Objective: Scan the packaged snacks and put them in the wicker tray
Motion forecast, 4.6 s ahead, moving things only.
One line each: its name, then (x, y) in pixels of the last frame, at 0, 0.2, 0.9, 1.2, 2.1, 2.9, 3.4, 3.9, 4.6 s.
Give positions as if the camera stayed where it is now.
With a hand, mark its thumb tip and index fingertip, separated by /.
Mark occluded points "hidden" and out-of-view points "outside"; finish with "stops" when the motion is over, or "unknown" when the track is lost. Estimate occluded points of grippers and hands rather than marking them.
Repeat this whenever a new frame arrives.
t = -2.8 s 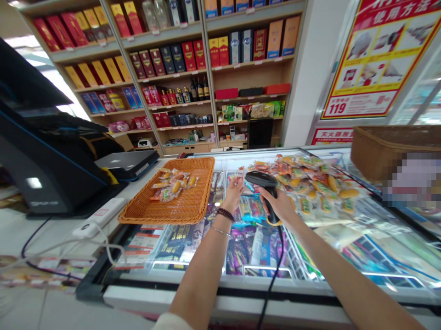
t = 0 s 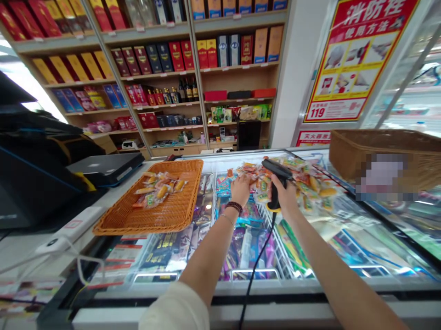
black barcode scanner: (276, 178) (274, 178) (268, 182) (259, 186) (246, 192) (246, 192) (243, 180) (209, 174) (265, 183)
orange-red snack packet: hidden (240, 176) (240, 181) (227, 182) (218, 177) (218, 177) (210, 176) (162, 169) hidden
left hand: (249, 185)/(252, 179) (245, 186)/(248, 186) (242, 183)/(242, 182) (230, 179)/(226, 175) (222, 178)/(217, 173) (222, 178)/(217, 172) (213, 174)/(210, 175) (171, 164)/(167, 159) (237, 179)/(233, 181)
right hand: (269, 174)/(272, 185) (267, 176)/(271, 185) (261, 178)/(264, 189) (252, 184)/(258, 194) (241, 198)/(249, 205) (241, 197)/(250, 205) (235, 175)/(239, 184) (200, 170)/(205, 177) (258, 178)/(262, 187)

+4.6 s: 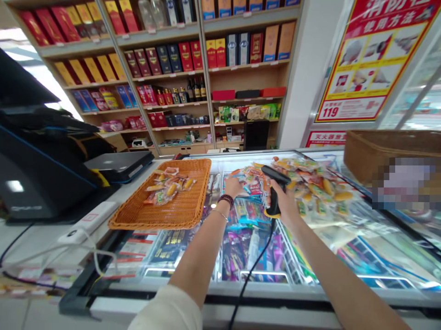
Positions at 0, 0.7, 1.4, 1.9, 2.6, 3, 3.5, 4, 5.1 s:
black barcode scanner: (276, 183) (263, 190) (253, 194) stops
red and clear snack packet: (238, 176) (226, 180) stops
left hand: (246, 178)/(241, 181) (233, 178)/(226, 182) (229, 178)/(222, 181) (229, 178)/(222, 181) (231, 177)/(223, 180) (230, 177)/(223, 181) (230, 177)/(223, 180) (231, 177)/(226, 178) (229, 177)/(226, 178)
right hand: (268, 179)/(272, 188) (254, 188)/(261, 198) (247, 199)/(256, 209) (248, 199)/(259, 210) (248, 199)/(258, 208) (248, 198)/(257, 209) (248, 198)/(257, 207) (248, 197)/(257, 205) (248, 198)/(258, 208)

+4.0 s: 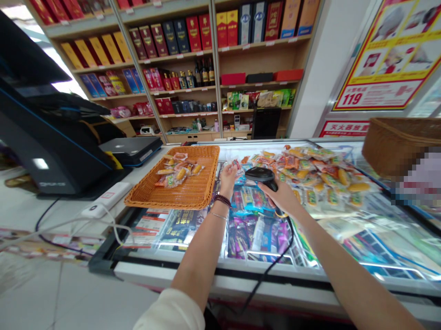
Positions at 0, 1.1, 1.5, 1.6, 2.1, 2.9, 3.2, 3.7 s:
black barcode scanner: (264, 179) (264, 180) (266, 175) (260, 168) (248, 162) (305, 168) (284, 175) (272, 179)
red and clear snack packet: (234, 168) (235, 168) (238, 164) (230, 160) (188, 151) hidden hidden hidden
orange sausage snack packet: hidden hidden hidden hidden hidden (251, 160) (247, 162) (239, 165)
left hand: (240, 164)/(234, 165) (237, 164)/(234, 165) (241, 159)/(239, 162) (231, 154)/(228, 158) (204, 147)/(202, 145) (263, 162)/(254, 160) (249, 160)/(248, 162) (242, 164)/(240, 163)
right hand: (258, 183)/(266, 192) (258, 185)/(267, 195) (256, 177)/(264, 187) (249, 166)/(255, 175) (240, 157)/(244, 165) (299, 163)/(299, 172) (277, 172)/(280, 186) (266, 185)/(275, 196)

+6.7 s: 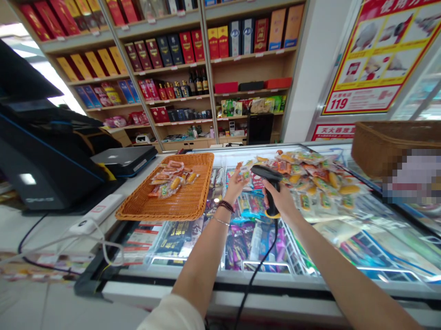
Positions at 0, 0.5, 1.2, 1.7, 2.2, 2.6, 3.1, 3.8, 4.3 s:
black barcode scanner: (269, 182) (264, 183) (265, 184) (221, 175) (223, 171) (290, 171) (283, 173) (271, 184) (269, 184)
yellow snack in clear wrapper: (244, 174) (242, 174) (241, 174) (164, 181) (168, 201) stops
orange and clear snack packet: hidden hidden hidden hidden hidden hidden (239, 167) (239, 178) (239, 178)
left hand: (253, 178)/(247, 169) (253, 177)/(246, 165) (252, 176)/(247, 169) (189, 172)/(183, 174) unknown
right hand: (261, 180)/(267, 191) (256, 184)/(263, 197) (255, 181)/(262, 193) (212, 170)/(217, 177) (213, 166)/(218, 174) (281, 167)/(283, 176) (276, 171)/(278, 183) (263, 182)/(268, 196) (261, 185)/(267, 200)

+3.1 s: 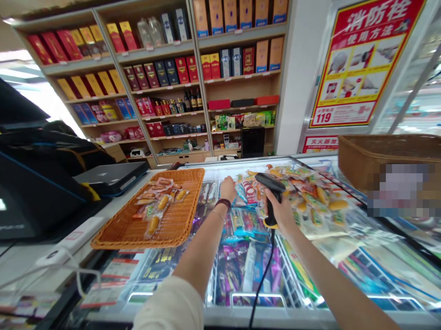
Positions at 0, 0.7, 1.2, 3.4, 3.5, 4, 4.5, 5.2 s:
black barcode scanner: (271, 191) (260, 202) (257, 203) (278, 185) (281, 185) (275, 187) (262, 197) (254, 199)
orange and clear snack packet: (231, 182) (229, 194) (229, 195) hidden hidden hidden hidden hidden
yellow snack packet with green label: hidden hidden hidden hidden hidden (242, 178) (237, 184) (228, 193)
left hand: (231, 187)/(233, 182) (238, 193)/(233, 188) (239, 194)/(236, 189) (241, 184)/(239, 177) stops
right hand: (263, 188)/(267, 201) (251, 201)/(257, 215) (249, 203)/(256, 219) (269, 181)/(273, 187) (272, 183)/(277, 189) (268, 184)/(271, 195) (253, 193)/(260, 204) (245, 200)/(255, 212)

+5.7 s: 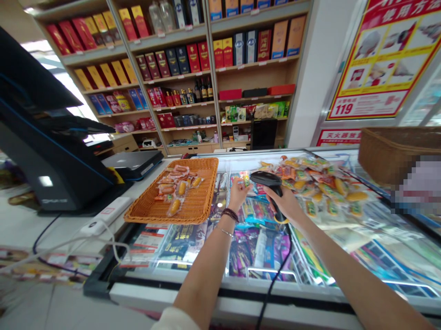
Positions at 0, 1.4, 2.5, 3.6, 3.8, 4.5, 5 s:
black barcode scanner: (270, 186) (270, 186) (230, 171) (305, 179) (299, 182) (268, 183) (264, 186)
yellow snack packet with green label: (243, 182) (244, 181) (177, 179) hidden hidden hidden hidden
yellow snack packet with green label: hidden hidden hidden (270, 186) (264, 185) (250, 183) (240, 181)
left hand: (256, 184)/(244, 182) (255, 185)/(244, 182) (188, 171)/(184, 170) (281, 190)/(272, 184) (270, 188)/(263, 182) unknown
right hand: (262, 187)/(271, 199) (262, 188)/(270, 201) (223, 166)/(226, 171) (297, 177)/(299, 191) (292, 179)/(296, 192) (260, 185)/(266, 194) (256, 191)/(265, 199)

